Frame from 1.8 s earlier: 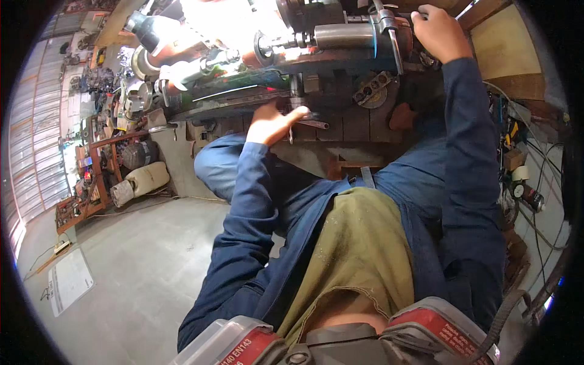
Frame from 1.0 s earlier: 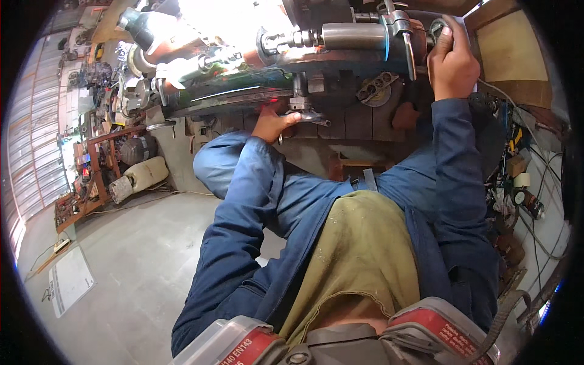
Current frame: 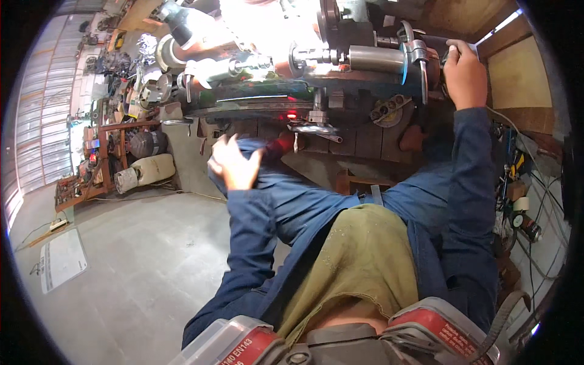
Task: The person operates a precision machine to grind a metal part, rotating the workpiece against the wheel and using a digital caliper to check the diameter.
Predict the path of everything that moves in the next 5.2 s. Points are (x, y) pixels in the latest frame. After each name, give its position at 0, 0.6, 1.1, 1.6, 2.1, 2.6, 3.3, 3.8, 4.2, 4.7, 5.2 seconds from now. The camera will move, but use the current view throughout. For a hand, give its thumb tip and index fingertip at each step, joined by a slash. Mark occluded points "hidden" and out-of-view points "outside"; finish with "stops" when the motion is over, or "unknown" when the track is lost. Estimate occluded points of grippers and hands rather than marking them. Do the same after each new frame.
chrome spoked handwheel: (449, 62) (456, 72) (456, 71) (456, 69) (460, 77) (459, 74) (458, 68) (461, 75) (464, 75) (459, 68) (461, 74)
left hand: (261, 152)/(234, 136) (192, 98)/(182, 93) (190, 73)/(186, 66) (191, 74)/(187, 70) stops
right hand: (452, 46)/(451, 41) (453, 86)/(473, 75) (462, 69)/(467, 55) (461, 62)/(464, 50) (465, 89)/(480, 81) (465, 85)/(476, 73) (461, 61)/(465, 54) (468, 88)/(482, 80) (470, 88)/(480, 81) (464, 62)/(466, 55) (466, 93)/(476, 82)

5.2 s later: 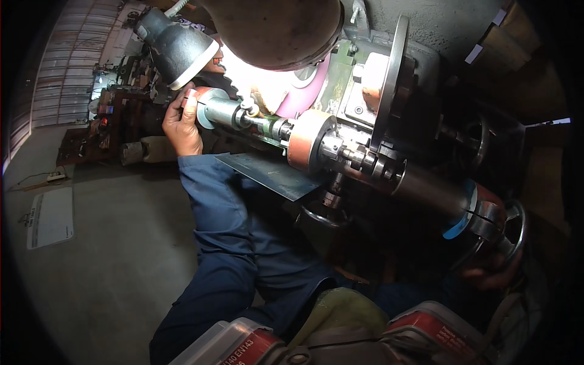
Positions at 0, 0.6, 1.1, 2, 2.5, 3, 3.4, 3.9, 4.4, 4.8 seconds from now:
right hand: (501, 264)/(519, 250) (521, 224)/(527, 205) (517, 242)/(529, 222) (502, 261)/(520, 247) (503, 260)/(520, 246) (505, 256)/(521, 242) (504, 259)/(520, 243) (507, 256)/(521, 241) (521, 224)/(526, 204) (526, 253)/(539, 242)

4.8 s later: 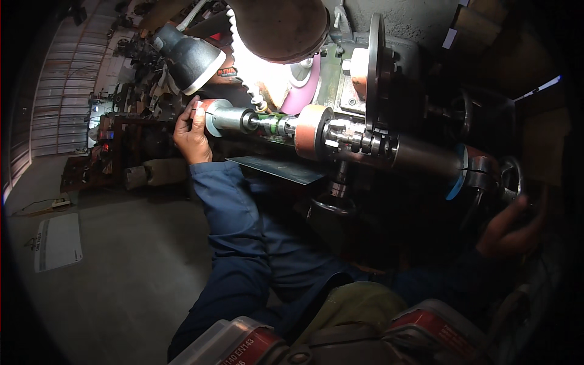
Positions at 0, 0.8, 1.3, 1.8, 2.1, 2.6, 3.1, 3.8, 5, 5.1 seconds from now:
right hand: (529, 199)/(541, 188) (520, 178)/(522, 160) (518, 195)/(525, 176) (514, 204)/(523, 188) (518, 186)/(524, 169) (519, 187)/(524, 171) (515, 201)/(523, 186) (517, 194)/(521, 180) (516, 198)/(524, 183) (515, 199)/(524, 184)

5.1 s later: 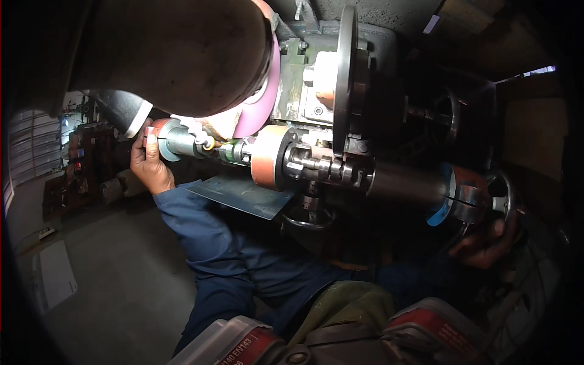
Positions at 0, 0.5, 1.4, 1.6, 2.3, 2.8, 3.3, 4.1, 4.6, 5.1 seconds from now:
right hand: (504, 224)/(514, 202) (511, 197)/(513, 180) (504, 224)/(515, 206) (502, 224)/(516, 206) (509, 180)/(510, 165) (509, 212)/(512, 192) (510, 182)/(509, 165) (511, 196)/(511, 176) (512, 192)/(510, 173) (508, 167)/(505, 157)

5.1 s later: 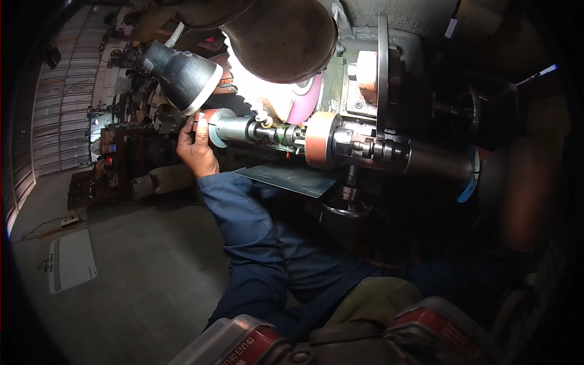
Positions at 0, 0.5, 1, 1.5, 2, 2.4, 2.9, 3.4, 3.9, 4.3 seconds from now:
chrome spoked handwheel: (521, 180) (522, 184) (522, 188) (522, 177) (531, 161) (534, 163) (534, 170) (539, 165) stops
steel camshaft workpiece: (283, 135) (282, 135) (280, 136) (283, 136) (309, 126) (330, 122) (318, 126) (326, 121) (338, 116) (333, 118)
right hand: (524, 153)/(522, 145) (527, 196)/(530, 176) (507, 206)/(524, 208) (530, 188)/(533, 168) (531, 150)/(527, 144) (527, 144)/(524, 146) (534, 157)/(532, 149) (535, 149)/(532, 145) (525, 144)/(524, 147) (531, 144)/(529, 143)

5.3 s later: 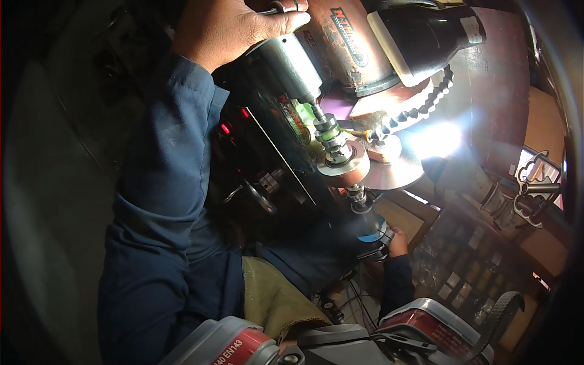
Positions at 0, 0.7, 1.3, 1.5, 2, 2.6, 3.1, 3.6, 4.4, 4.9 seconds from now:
left hand: (302, 4)/outside (306, 5)/outside (303, 4)/outside (303, 5)/outside (305, 3)/outside (302, 6)/outside (301, 4)/outside (303, 7)/outside (283, 8)/outside (277, 2)/outside
right hand: (385, 224)/(381, 224) (395, 238)/(392, 233) (386, 225)/(382, 224) (382, 224)/(379, 224) (380, 228)/(377, 228) (394, 234)/(391, 230) (384, 224)/(381, 224) (381, 225)/(378, 224) (372, 256)/(385, 256) (392, 243)/(396, 236)

